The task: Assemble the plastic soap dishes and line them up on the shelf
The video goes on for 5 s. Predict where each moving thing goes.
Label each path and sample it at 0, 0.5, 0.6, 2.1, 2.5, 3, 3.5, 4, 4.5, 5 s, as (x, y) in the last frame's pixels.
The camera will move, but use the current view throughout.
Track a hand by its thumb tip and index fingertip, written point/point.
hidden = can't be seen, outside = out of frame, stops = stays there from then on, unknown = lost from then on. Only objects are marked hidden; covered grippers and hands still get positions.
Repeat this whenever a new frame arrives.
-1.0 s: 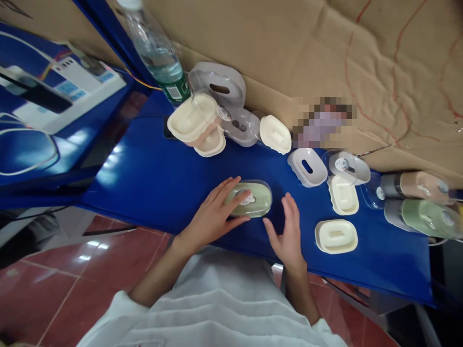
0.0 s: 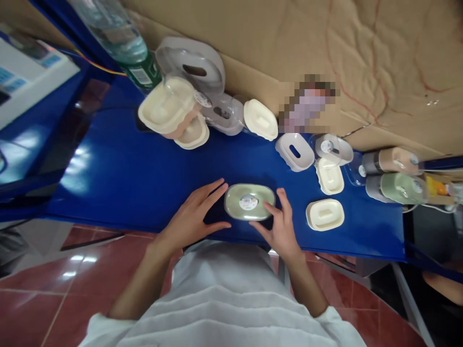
green soap dish: (250, 202) (378, 210) (373, 216) (371, 204) stops
clear lid with sticker: (250, 201) (385, 212) (378, 218) (376, 205) stops
small gray slotted soap dish: (295, 151) (295, 151) (295, 151) (251, 196) (242, 197) stops
clear lid with sticker: (326, 147) (326, 147) (326, 147) (326, 147) (326, 147) (326, 147) (313, 146) (295, 172) (240, 194) (241, 197)
cream soap dish tray: (329, 176) (329, 176) (329, 176) (329, 176) (329, 176) (330, 172) (300, 185) stops
left hand: (229, 220)/(228, 183) (223, 208)/(225, 182) (226, 207)/(234, 188) (232, 210)/(247, 192) (228, 215)/(234, 205) (229, 215)/(233, 201) (234, 211)/(243, 197) (227, 212)/(235, 194) (224, 214)/(230, 196) (225, 214)/(231, 202)
right hand: (252, 214)/(259, 193) (352, 221)/(395, 214) (363, 226)/(392, 217) (264, 214)/(252, 205) (259, 213)/(244, 206) (309, 189)/(322, 176) (302, 166)/(318, 153) (289, 196)/(297, 172) (256, 215)/(244, 209) (251, 216)/(244, 213)

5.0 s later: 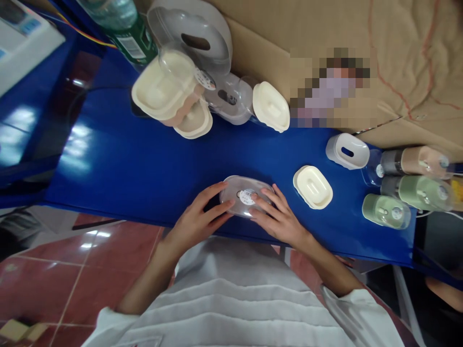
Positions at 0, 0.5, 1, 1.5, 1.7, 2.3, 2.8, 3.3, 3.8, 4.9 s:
small gray slotted soap dish: (246, 198) (246, 198) (246, 197) (255, 196) (255, 197) (255, 196) (256, 192) (254, 194) (270, 194) (363, 151)
clear lid with sticker: (246, 196) (246, 197) (246, 196) (255, 194) (255, 195) (255, 194) (256, 188) (255, 184) (273, 190) (369, 148)
left hand: (228, 213)/(235, 202) (232, 215)/(234, 198) (231, 214)/(231, 195) (236, 214)/(243, 197) (236, 213)/(243, 198) (241, 214)/(243, 198) (241, 209)/(238, 183) (237, 200)/(235, 175) (240, 216)/(232, 185) (235, 210)/(244, 203)
right hand: (255, 216)/(248, 213) (260, 217)/(244, 216) (261, 217)/(243, 216) (269, 218)/(255, 214) (266, 216)/(255, 212) (264, 213)/(267, 193) (262, 211)/(270, 185) (261, 211)/(265, 177) (281, 212)/(295, 191) (353, 167)/(383, 152)

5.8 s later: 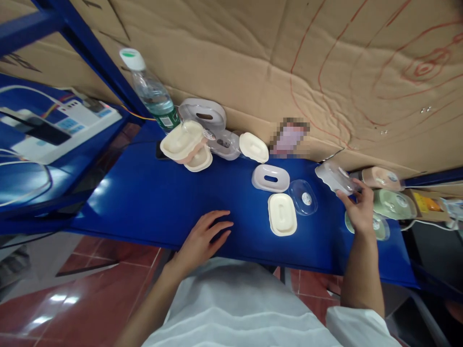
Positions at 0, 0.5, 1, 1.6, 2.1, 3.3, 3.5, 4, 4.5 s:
small gray slotted soap dish: (271, 178) (271, 178) (271, 178) (271, 178) (271, 178) (256, 204) (252, 205) (249, 211) (244, 215)
left hand: (227, 231)/(234, 225) (237, 223)/(245, 215) (254, 202)/(263, 194) (238, 204)/(244, 197) (252, 199)/(262, 192) (242, 220)/(250, 215) (239, 222)/(245, 217) (235, 228)/(241, 225) (231, 231)/(236, 215)
right hand: (334, 192)/(351, 180) (336, 192)/(334, 182) (325, 198)/(322, 188) (325, 175)/(330, 167) (324, 177)/(326, 168) (266, 222)/(261, 207) (266, 222)/(256, 209) (260, 229)/(250, 221) (296, 206)/(309, 192)

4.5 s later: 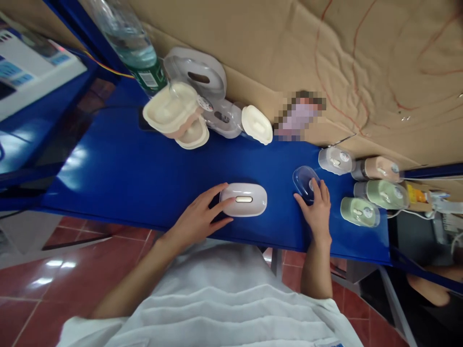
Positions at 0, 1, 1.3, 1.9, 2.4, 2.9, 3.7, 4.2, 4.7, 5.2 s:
small gray slotted soap dish: (244, 200) (248, 199) (315, 190) (336, 183) stops
clear lid with sticker: (307, 183) (250, 197) (318, 189) (339, 183) stops
cream soap dish tray: (171, 107) (171, 107) (171, 107) (171, 107) (175, 108) (218, 169) (241, 196) (246, 205) hidden hidden
pink slotted soap dish: (184, 126) (184, 126) (184, 126) (184, 126) (184, 126) (184, 126) (195, 170) (244, 187) (243, 195) (246, 194)
cream soap dish tray: (192, 134) (192, 134) (192, 134) (192, 134) (192, 134) (192, 134) (192, 134) (192, 134) (192, 134) (208, 162)
left hand: (229, 215)/(235, 199) (220, 209)/(225, 187) (198, 189)/(203, 179) (197, 183)/(201, 171) (188, 143)/(178, 127) (205, 198)/(209, 188) (196, 192)/(195, 183) (227, 208)/(236, 203) (231, 214)/(233, 210) (215, 182)/(222, 175)
right hand: (296, 193)/(312, 179) (260, 215)/(257, 197) (319, 205)/(326, 189) (323, 194)/(333, 181) (274, 197)/(269, 183) (255, 206)/(255, 186) (257, 206)/(251, 194) (256, 209)/(256, 193) (258, 208)/(246, 204) (256, 210)/(250, 198)

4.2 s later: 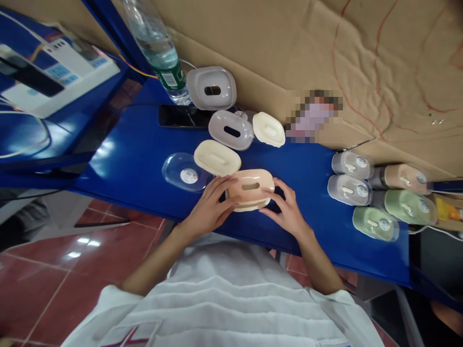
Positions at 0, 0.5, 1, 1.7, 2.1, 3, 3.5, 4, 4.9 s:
pink slotted soap dish: (250, 186) (248, 194) (251, 193) (250, 193) (251, 191) (247, 197) (291, 180) (321, 163) (321, 156)
clear lid with sticker: (184, 173) (184, 173) (184, 173) (193, 188) (204, 193) (248, 197) (295, 179) (325, 161) (326, 155)
cream soap dish tray: (218, 158) (218, 158) (218, 159) (222, 160) (222, 160) (222, 160) (222, 160) (222, 160) (243, 185)
left hand: (232, 205)/(242, 201) (236, 211)/(238, 208) (223, 179)/(230, 173) (183, 205)/(180, 187) (199, 211)/(189, 189) (234, 213)/(235, 198) (227, 203)/(229, 187) (224, 203)/(231, 197) (234, 208)/(244, 202)
right hand: (261, 209)/(262, 193) (263, 208)/(251, 203) (261, 210)/(255, 197) (260, 210)/(258, 192) (258, 208)/(271, 182) (259, 212)/(251, 197) (298, 198)/(304, 177) (304, 190)/(305, 174) (267, 199)/(257, 184)

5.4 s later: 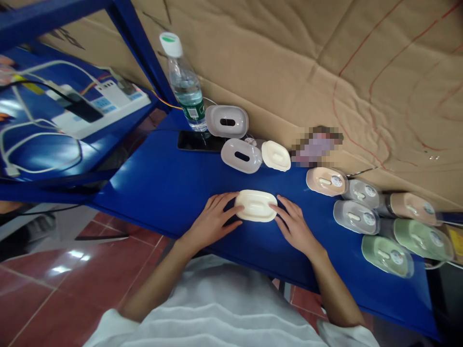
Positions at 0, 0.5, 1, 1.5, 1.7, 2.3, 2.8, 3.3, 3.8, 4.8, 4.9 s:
cream soap dish tray: (256, 205) (256, 206) (257, 206) (257, 206) (256, 206) (256, 205) (258, 204) (259, 190) stops
cream soap dish tray: (276, 155) (276, 155) (276, 155) (276, 155) (276, 155) (276, 155) (276, 155) (278, 155) (255, 214) hidden hidden
gray slotted soap dish: (242, 155) (242, 155) (242, 155) (242, 155) (242, 155) (242, 155) (242, 155) (242, 156) (211, 182) (250, 224) (248, 227)
left hand: (238, 220)/(244, 210) (237, 217)/(243, 209) (236, 216)/(243, 209) (236, 216)/(243, 209) (237, 216)/(243, 208) (133, 179)/(166, 162) (214, 193)/(216, 194) (230, 168)/(236, 163) (202, 207)/(204, 195) (238, 243)/(244, 238) (236, 245)/(242, 239)
right hand: (278, 219)/(269, 205) (277, 219)/(269, 205) (277, 219)/(269, 205) (277, 219)/(269, 205) (277, 219)/(269, 205) (334, 199)/(316, 184) (271, 228)/(264, 223) (273, 183)/(274, 168) (260, 231)/(244, 222) (281, 204)/(272, 189) (280, 185)/(272, 168)

